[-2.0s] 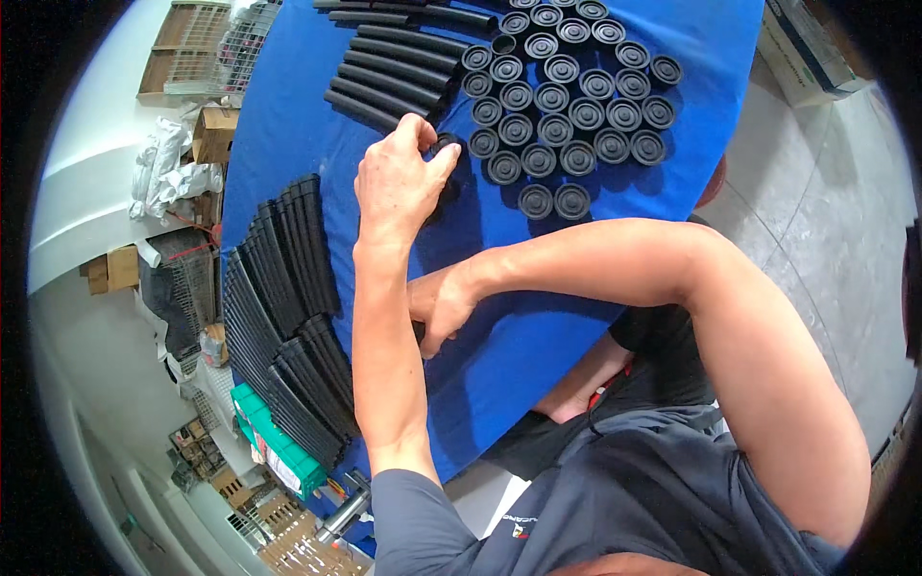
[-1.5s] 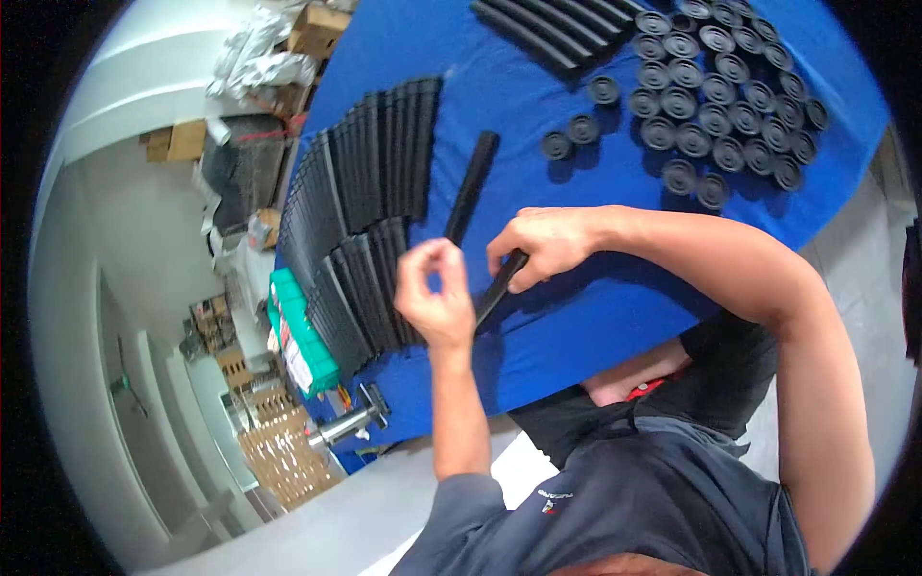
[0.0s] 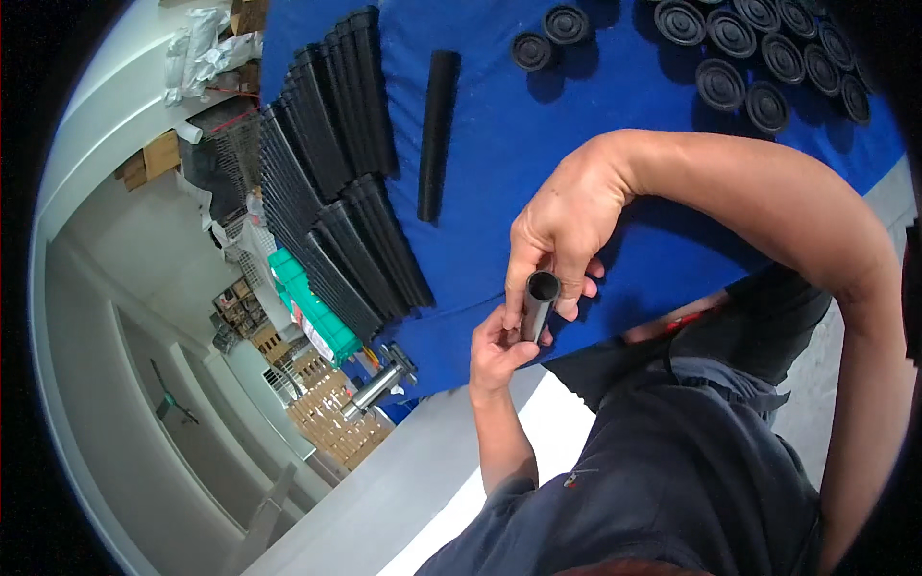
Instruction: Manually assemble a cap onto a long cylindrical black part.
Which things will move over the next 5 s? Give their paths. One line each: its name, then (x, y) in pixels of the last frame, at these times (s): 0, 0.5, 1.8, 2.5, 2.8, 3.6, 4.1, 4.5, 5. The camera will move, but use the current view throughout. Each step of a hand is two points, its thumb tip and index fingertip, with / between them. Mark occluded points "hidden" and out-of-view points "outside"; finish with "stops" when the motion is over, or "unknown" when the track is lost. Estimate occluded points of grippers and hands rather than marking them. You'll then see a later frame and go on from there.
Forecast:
long black tube: (537, 307) (536, 313) (525, 326) (505, 288) (525, 309) (525, 321) (524, 319) (449, 333) (490, 286)
left hand: (535, 348)/(532, 302) (517, 341)/(538, 308) (544, 361)/(543, 304) (527, 296)/(492, 281) (538, 325)/(511, 292) (529, 353)/(529, 295) (533, 353)/(534, 291) (438, 355)/(433, 318) (507, 294)/(476, 294)
right hand: (571, 321)/(521, 334) (569, 320)/(526, 329) (555, 330)/(514, 317) (545, 273)/(520, 261) (556, 312)/(502, 321) (556, 326)/(522, 336) (553, 321)/(516, 327) (546, 329)/(487, 275) (541, 281)/(502, 270)

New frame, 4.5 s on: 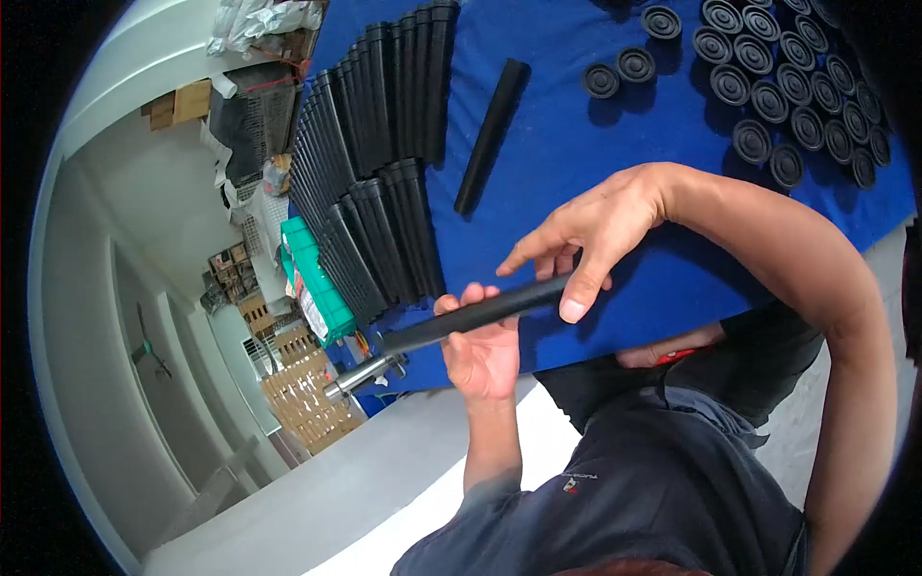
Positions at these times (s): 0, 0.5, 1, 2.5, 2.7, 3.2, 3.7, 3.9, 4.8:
long black tube: (483, 311) (527, 275) (537, 304) (518, 259) (525, 259) (532, 247) (526, 264) (526, 264) (479, 262)
round black cap: (601, 81) (601, 81) (601, 81) (601, 81) (601, 81) (582, 89) (475, 196) (505, 200) (506, 169)
left hand: (453, 339)/(455, 302) (525, 295)/(497, 289) (546, 325)/(518, 292) (516, 188)/(497, 160) (536, 172)/(516, 141) (584, 105)/(551, 70) (485, 208)/(450, 165) (511, 209)/(466, 162) (484, 250)/(493, 225)
right hand: (570, 324)/(513, 272) (565, 284)/(527, 270) (564, 313)/(509, 312) (531, 236)/(537, 225) (528, 236)/(539, 227) (529, 238)/(530, 227) (498, 215)/(496, 178) (489, 216)/(500, 191) (507, 182)/(512, 172)

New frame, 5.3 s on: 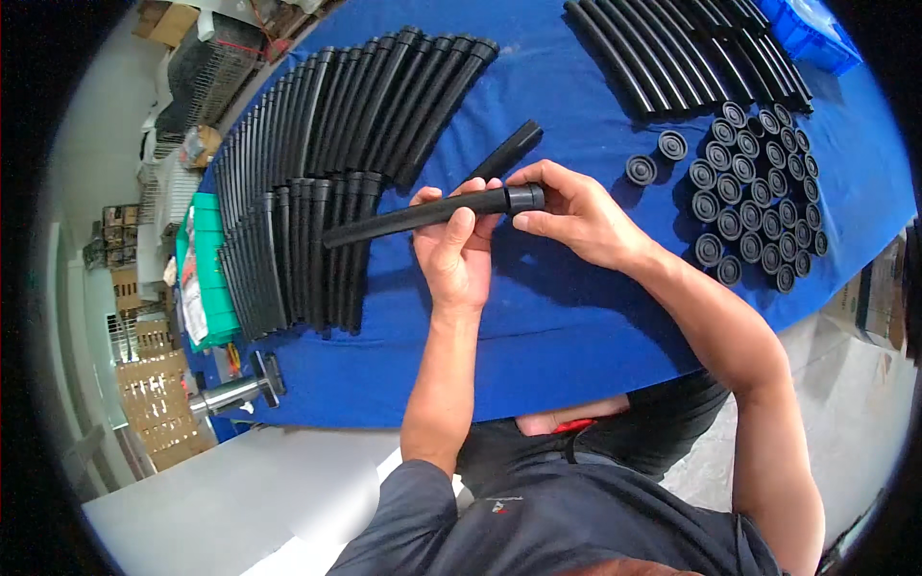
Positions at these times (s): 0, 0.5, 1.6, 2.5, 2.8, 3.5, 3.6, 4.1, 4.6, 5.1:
long black tube: (425, 215) (427, 218) (434, 213) (452, 213) (443, 216) (452, 244) (455, 244) (457, 248) (448, 252) (452, 255)
round black cap: (524, 199) (538, 203) (554, 203) (576, 197) (573, 199) (576, 211) (574, 214) (581, 218) (553, 226) (536, 237)
left hand: (455, 212)/(438, 187) (477, 211)/(451, 190) (494, 214)/(470, 189) (459, 205)/(453, 192) (461, 206)/(448, 193) (474, 243)/(461, 227) (478, 243)/(466, 225) (478, 250)/(464, 230) (461, 259)/(446, 239) (442, 267)/(429, 248)
right hand: (517, 219)/(512, 187) (531, 226)/(524, 185) (525, 230)/(528, 198) (544, 220)/(545, 191) (540, 216)/(538, 195) (550, 227)/(543, 207) (551, 226)/(546, 211) (555, 230)/(551, 216) (517, 252)/(518, 232) (505, 259)/(503, 240)

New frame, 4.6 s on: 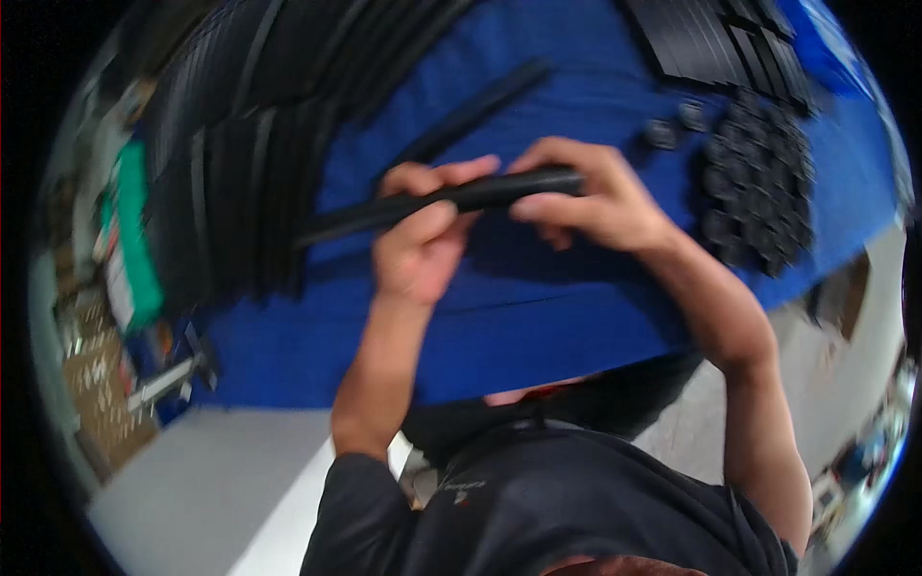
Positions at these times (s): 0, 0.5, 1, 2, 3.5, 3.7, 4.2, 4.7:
long black tube: (432, 204) (432, 211) (431, 206) (436, 204) (423, 191) stops
round black cap: (563, 181) (540, 194) (526, 195) (541, 200) (521, 185) (520, 192) stops
left hand: (444, 213)/(426, 187) (419, 224)/(401, 198) (409, 215)/(399, 191) (387, 214)/(385, 185) (376, 198)/(388, 167) (374, 202)/(384, 170) (372, 197)/(387, 167) (374, 198)/(391, 165)
right hand: (521, 209)/(515, 185) (506, 217)/(498, 193) (498, 222)/(496, 189) (503, 218)/(500, 174) (492, 214)/(487, 178) (494, 224)/(488, 188) (496, 220)/(496, 179) (493, 224)/(483, 179)

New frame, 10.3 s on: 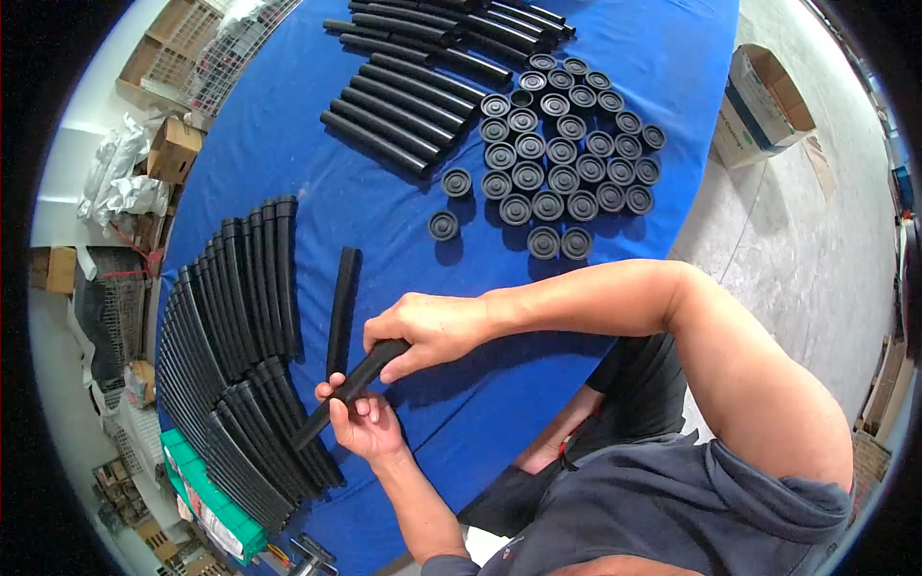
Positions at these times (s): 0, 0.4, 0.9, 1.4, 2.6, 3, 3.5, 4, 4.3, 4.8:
round black cap: (393, 348) (393, 342) (393, 345) (393, 344) (390, 342) (392, 344) (390, 343) (389, 344) (396, 340) (398, 315)
left hand: (327, 402)/(323, 385) (326, 400)/(324, 381) (325, 404)/(334, 378) (326, 401)/(333, 376) (320, 404)/(336, 378) (321, 403)/(336, 377) (322, 402)/(334, 379) (325, 399)/(336, 380) (335, 394)/(344, 377) (339, 398)/(369, 367)
right hand: (392, 375)/(376, 351) (393, 375)/(381, 354) (392, 374)/(372, 354) (392, 375)/(371, 350) (389, 374)/(372, 348) (383, 376)/(368, 345) (387, 372)/(369, 345) (390, 374)/(375, 348) (394, 367)/(378, 340) (385, 344)/(379, 330)

